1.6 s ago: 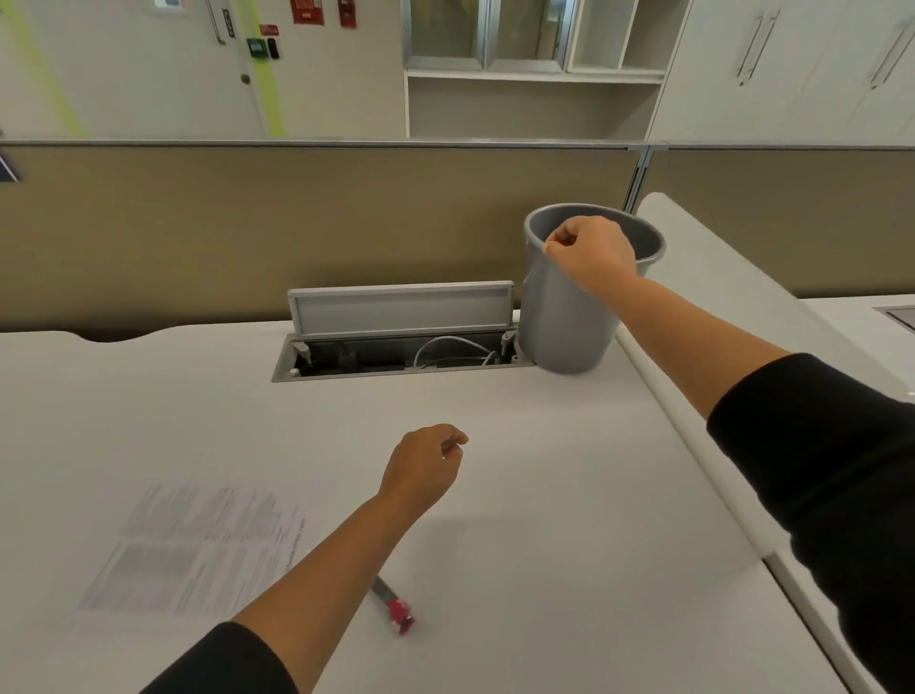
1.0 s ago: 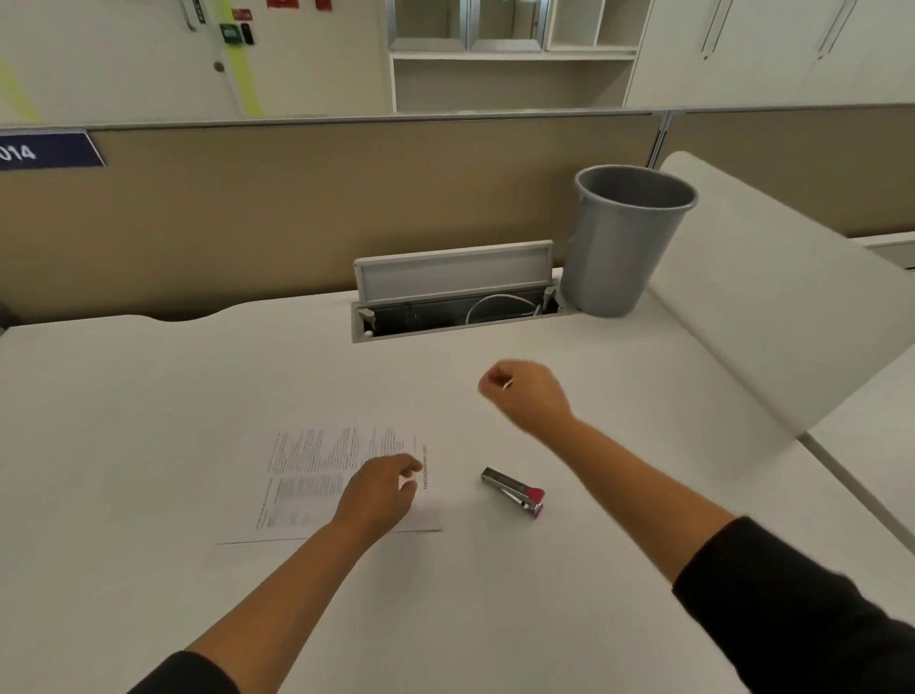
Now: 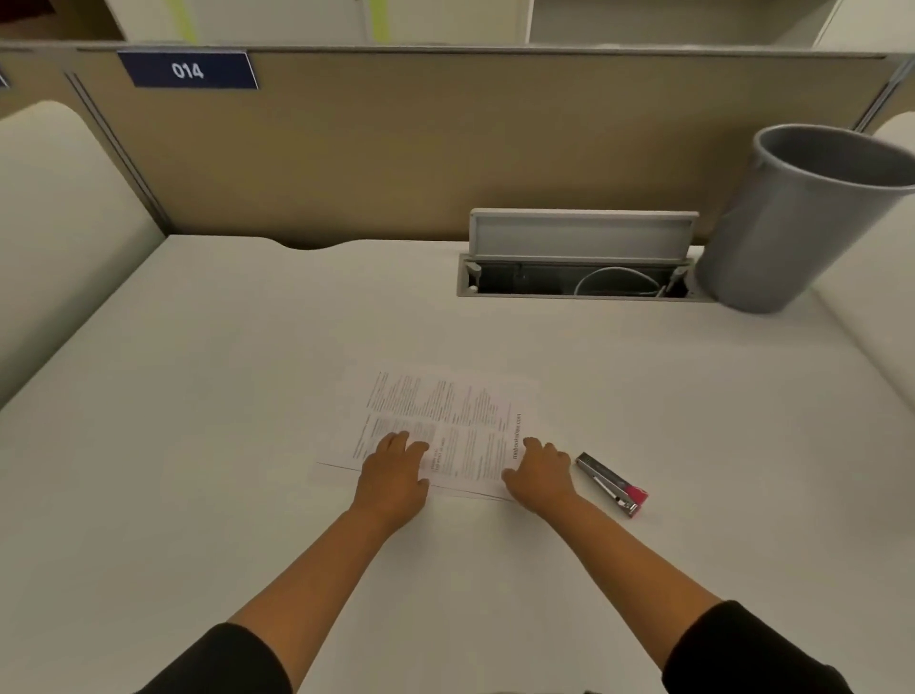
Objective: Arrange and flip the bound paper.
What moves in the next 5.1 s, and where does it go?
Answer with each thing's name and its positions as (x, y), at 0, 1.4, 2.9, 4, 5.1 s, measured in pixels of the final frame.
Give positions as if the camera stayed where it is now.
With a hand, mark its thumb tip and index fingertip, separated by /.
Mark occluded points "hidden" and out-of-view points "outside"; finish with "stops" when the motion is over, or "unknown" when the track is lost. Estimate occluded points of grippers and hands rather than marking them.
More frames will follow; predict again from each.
printed sheet numbered 27: (433, 432) (399, 388) (323, 290) (347, 396) (431, 351)
printed pages with front page numbered 26: hidden (414, 446) (414, 400) (517, 257) (394, 410)
left hand: (426, 474)/(423, 438) (391, 388)/(379, 407) (283, 262)/(283, 257) (314, 439)/(308, 438) (361, 439)/(363, 423)
right hand: (509, 470)/(526, 447) (478, 468)/(480, 443) (508, 379)/(494, 375) (600, 227)/(612, 244) (489, 456)/(494, 440)

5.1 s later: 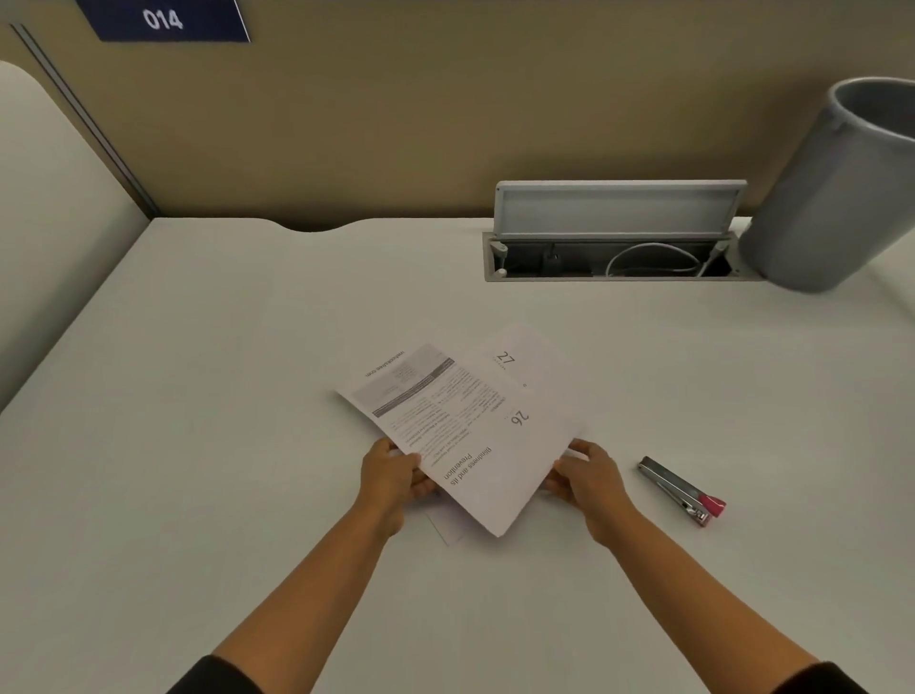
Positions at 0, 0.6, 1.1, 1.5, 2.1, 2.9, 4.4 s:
printed pages with front page numbered 26: (457, 426) (473, 444) (488, 512) (486, 519) (484, 543) (489, 560) (499, 562)
left hand: (419, 459)/(420, 440) (415, 418)/(420, 435) (440, 425)/(446, 425) (434, 433)/(440, 431) (413, 409)/(443, 435) (426, 424)/(420, 408) (450, 416)/(461, 428)
right hand: (559, 468)/(559, 448) (571, 423)/(550, 401) (537, 396)/(522, 376) (540, 408)/(517, 380) (527, 420)/(524, 422) (541, 436)/(527, 425) (499, 425)/(489, 402)

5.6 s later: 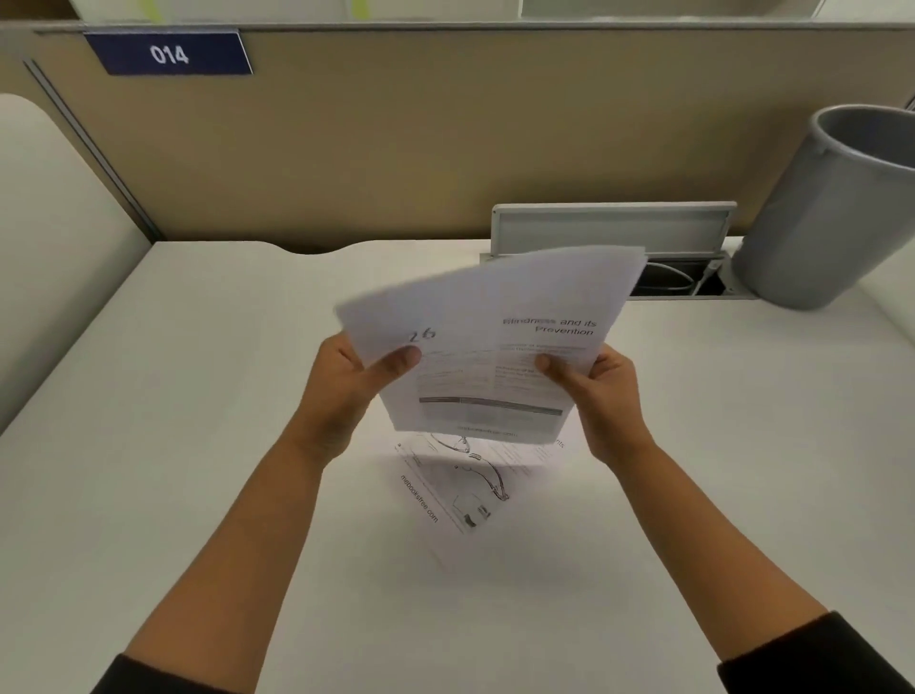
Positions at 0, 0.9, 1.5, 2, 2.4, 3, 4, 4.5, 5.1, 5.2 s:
printed sheet numbered 27: (465, 472) (465, 472) (451, 414) (431, 438) hidden hidden hidden hidden hidden hidden
printed pages with front page numbered 26: (486, 351) (514, 407) (522, 465) (503, 475) (493, 467) (486, 396) (467, 367) (457, 416) (470, 403) (473, 422)
left hand: (416, 347)/(417, 315) (415, 345)/(421, 356) (452, 466)/(424, 472) (412, 499)/(433, 498) (443, 494)/(432, 471) (418, 451)/(426, 430) (415, 374)/(415, 363) (400, 382)/(392, 385) (383, 427)/(380, 403) (387, 452)/(392, 438)
right hand: (530, 363)/(535, 340) (543, 420)/(550, 411) (553, 466)/(558, 458) (527, 470)/(535, 461) (515, 456)/(525, 442) (520, 407)/(517, 390) (519, 376)/(570, 318) (539, 402)/(545, 382) (559, 409)/(561, 387) (549, 436)/(549, 413)

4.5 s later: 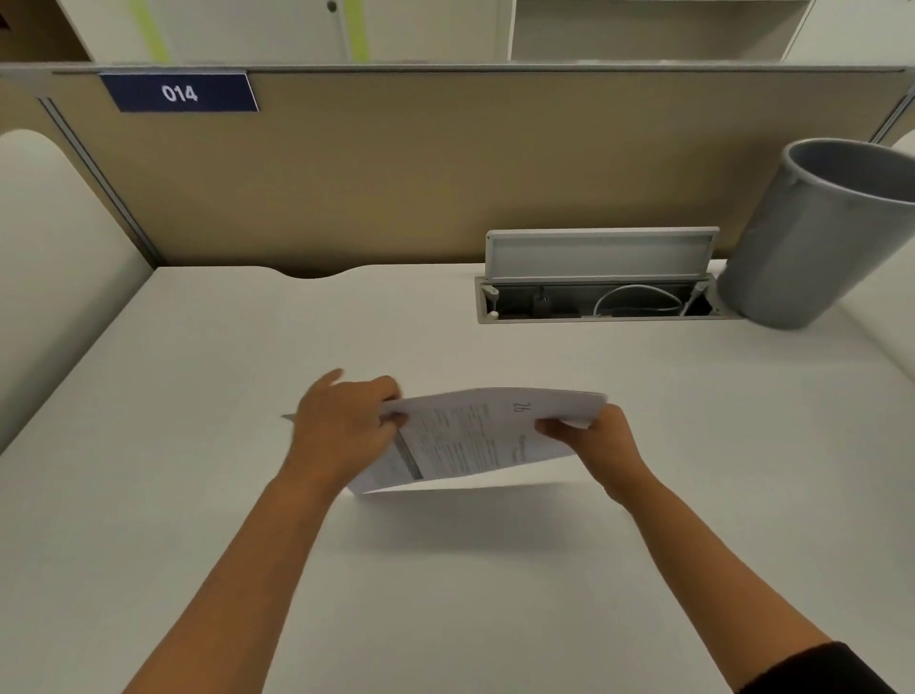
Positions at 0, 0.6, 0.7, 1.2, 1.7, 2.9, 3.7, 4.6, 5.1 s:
printed pages with front page numbered 26: (457, 436) (470, 424) (473, 443) (463, 414) (474, 407) (494, 371) (504, 458) (479, 463) (472, 491)
left hand: (402, 404)/(395, 407) (386, 449)/(383, 424) (389, 474)/(395, 459) (372, 421)/(369, 411) (418, 324)/(416, 350) (431, 381)/(433, 386) (413, 374)/(394, 375) (415, 380)/(428, 386) (418, 409)/(429, 419)
right hand: (537, 423)/(541, 404) (556, 430)/(558, 408) (546, 456)/(546, 434) (544, 435)/(556, 412) (509, 385)/(510, 370) (535, 410)/(597, 381) (539, 430)/(544, 428) (513, 442)/(518, 429) (668, 548)/(687, 523)

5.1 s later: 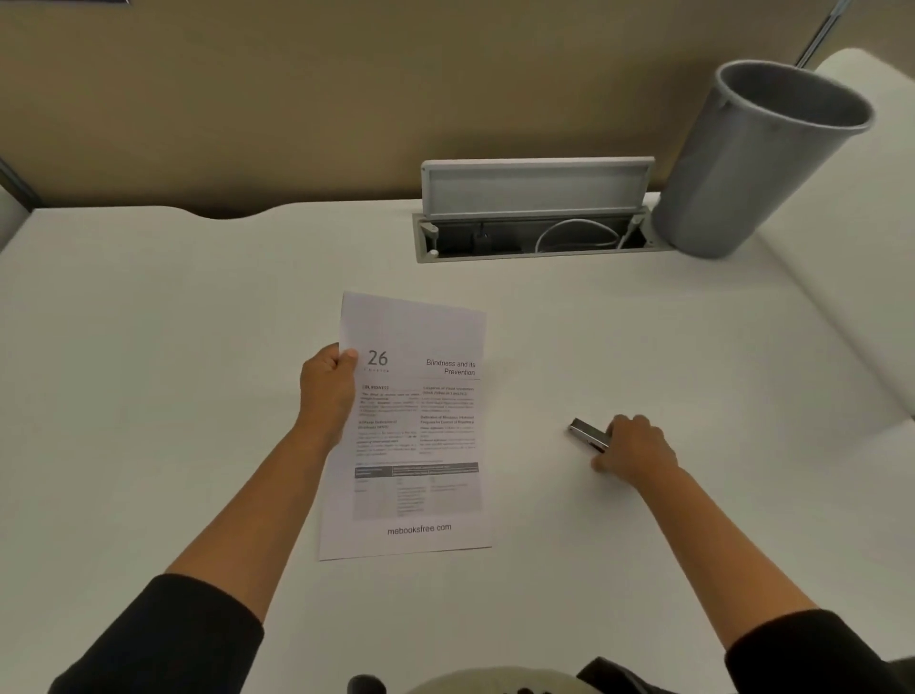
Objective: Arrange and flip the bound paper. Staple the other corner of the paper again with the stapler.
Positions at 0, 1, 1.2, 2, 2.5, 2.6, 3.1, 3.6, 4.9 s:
printed pages with front page numbered 26: (412, 426) (400, 437) (397, 437) (378, 454) (361, 468) (361, 469) (369, 468) (369, 459) (400, 417)
metal stapler with pink tip: (598, 438) (491, 351) (502, 331) (494, 335) (473, 341) (470, 345) (457, 348) (457, 351) (580, 342)
left hand: (350, 349)/(363, 359) (341, 353)/(354, 368) (342, 354)/(360, 366) (381, 340)/(388, 366) (395, 362)/(392, 385) (397, 361)/(396, 384) (403, 361)/(396, 383) (402, 358)/(390, 380) (336, 339)/(350, 347)
right hand: (598, 462)/(615, 438) (489, 369)/(494, 350) (497, 354)/(505, 338) (477, 324)/(479, 322) (450, 353)/(448, 347) (446, 358)/(445, 346) (432, 355)/(434, 357) (429, 353)/(435, 356) (573, 341)/(585, 354)

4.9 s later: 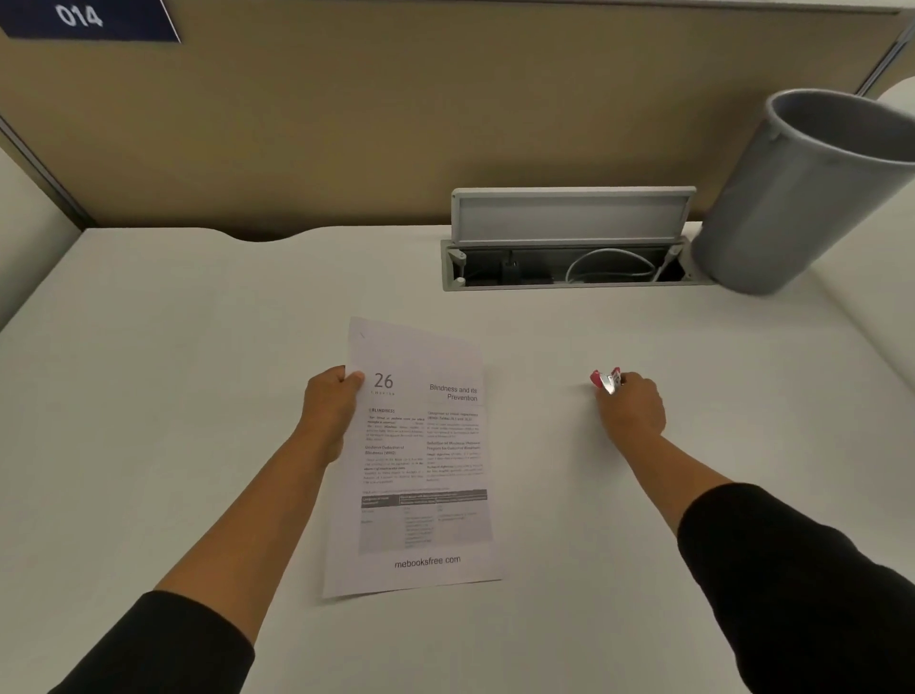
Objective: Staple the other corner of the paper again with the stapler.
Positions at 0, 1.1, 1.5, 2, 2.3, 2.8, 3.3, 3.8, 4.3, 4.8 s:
printed pages with front page numbered 26: (417, 458) (431, 440) (413, 410) (383, 376) (372, 335) (375, 288) (376, 276) stops
metal stapler with pink tip: (609, 382) (621, 397) (621, 397) (621, 397) (621, 397) (621, 397) (621, 397) (608, 385) (593, 383) (521, 330)
left hand: (358, 372)/(371, 381) (360, 363)/(376, 365) (327, 360)/(342, 356) (330, 451)/(329, 423) (322, 395)/(317, 380) (317, 351)/(322, 334) (321, 349)/(317, 338) (364, 401)/(369, 389) (374, 400)/(383, 388) (396, 376)/(408, 367)
right hand: (602, 381)/(614, 394) (479, 391)/(507, 383) (489, 443)/(475, 440) (454, 437)/(444, 430) (443, 408)/(433, 394) (421, 339)/(422, 339) (452, 337)/(464, 334) (592, 413)/(623, 406) (597, 402)/(602, 407) (513, 335)/(526, 339)

